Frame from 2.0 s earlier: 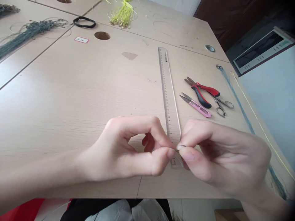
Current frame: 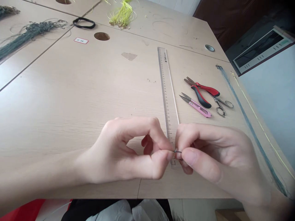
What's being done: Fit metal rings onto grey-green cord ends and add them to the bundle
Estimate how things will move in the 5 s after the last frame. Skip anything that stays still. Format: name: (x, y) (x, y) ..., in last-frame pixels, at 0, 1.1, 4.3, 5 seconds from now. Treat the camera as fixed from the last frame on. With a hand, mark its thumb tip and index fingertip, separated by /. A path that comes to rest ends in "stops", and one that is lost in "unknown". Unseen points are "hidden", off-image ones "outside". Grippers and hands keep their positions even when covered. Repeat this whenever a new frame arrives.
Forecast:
right hand: (175, 151)/(186, 168) (175, 154)/(187, 166) (159, 97)/(158, 95) (161, 96)/(157, 97)

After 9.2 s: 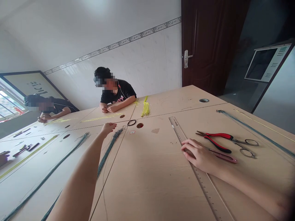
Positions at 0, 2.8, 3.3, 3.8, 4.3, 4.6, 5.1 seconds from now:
grey-green cord with metal ring: (116, 126) hidden (199, 211) (185, 146) (187, 163) (189, 165) (189, 160)
right hand: (185, 151)/(183, 153) (183, 152)/(182, 149) (184, 153)/(182, 150) (192, 151)/(187, 153) (191, 166)/(187, 166) (191, 168)/(192, 173) (193, 162)/(197, 169)

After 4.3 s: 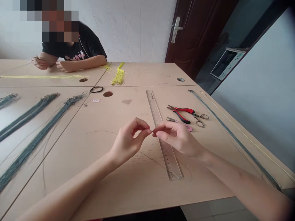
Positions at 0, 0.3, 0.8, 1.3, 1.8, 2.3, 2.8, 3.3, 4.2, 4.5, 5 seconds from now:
grey-green cord with metal ring: (153, 131) (154, 133) (155, 129) (154, 130) (74, 87) (53, 103) (100, 99) (107, 101) (152, 124) (152, 127) (153, 129)
left hand: (149, 129)/(148, 131) (153, 132)/(150, 132) (159, 135)/(159, 142) (155, 134)/(155, 143) (79, 90)/(75, 93) (50, 88)/(64, 92) (89, 93)/(96, 94) (104, 97)/(110, 98) (150, 128)/(152, 136) (153, 130)/(153, 140) (154, 131)/(152, 137)
right hand: (156, 133)/(152, 134) (156, 135)/(155, 140) (159, 130)/(161, 136) (158, 130)/(158, 138) (150, 135)/(151, 148) (135, 136)/(132, 136) (139, 125)/(138, 127) (135, 108)/(133, 108) (156, 123)/(152, 123) (156, 129)/(154, 134) (157, 128)/(157, 134)

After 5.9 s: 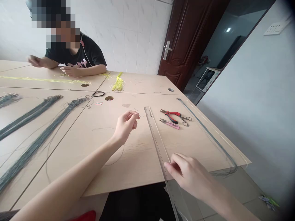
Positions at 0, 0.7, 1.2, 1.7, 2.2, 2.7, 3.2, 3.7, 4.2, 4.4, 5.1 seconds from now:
clear plastic ruler: (162, 158) (182, 131) (198, 106) (186, 119) (180, 123) (177, 124) (176, 124) stops
grey-green cord with metal ring: (137, 112) (139, 117) (145, 127) (148, 128) stops
left hand: (139, 113)/(137, 118) (142, 118)/(142, 123) (146, 129)/(146, 133) (149, 129)/(148, 135) stops
right hand: (166, 164)/(172, 175) (180, 168)/(178, 181) (163, 119)/(160, 119) (161, 127)/(161, 123) (160, 128)/(160, 125) stops

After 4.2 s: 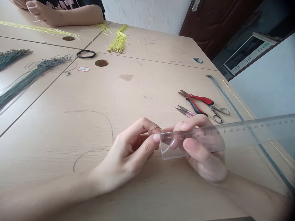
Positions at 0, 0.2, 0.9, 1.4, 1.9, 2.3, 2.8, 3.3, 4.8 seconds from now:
clear plastic ruler: (229, 135) (229, 135) (230, 135) (231, 135) (231, 134) (231, 134) (232, 134) (240, 122) (161, 120)
grey-green cord with metal ring: (159, 130) (159, 130) (159, 131) (159, 130) (158, 131) (158, 131) (158, 131) (157, 129) (165, 145)
right hand: (185, 140)/(188, 132) (186, 141)/(189, 133) (186, 142)/(186, 132) (186, 140)/(185, 130) (186, 140)/(186, 130) (185, 140)/(187, 132) (187, 141)/(186, 130) (196, 126)/(186, 141) (167, 133)/(169, 153)

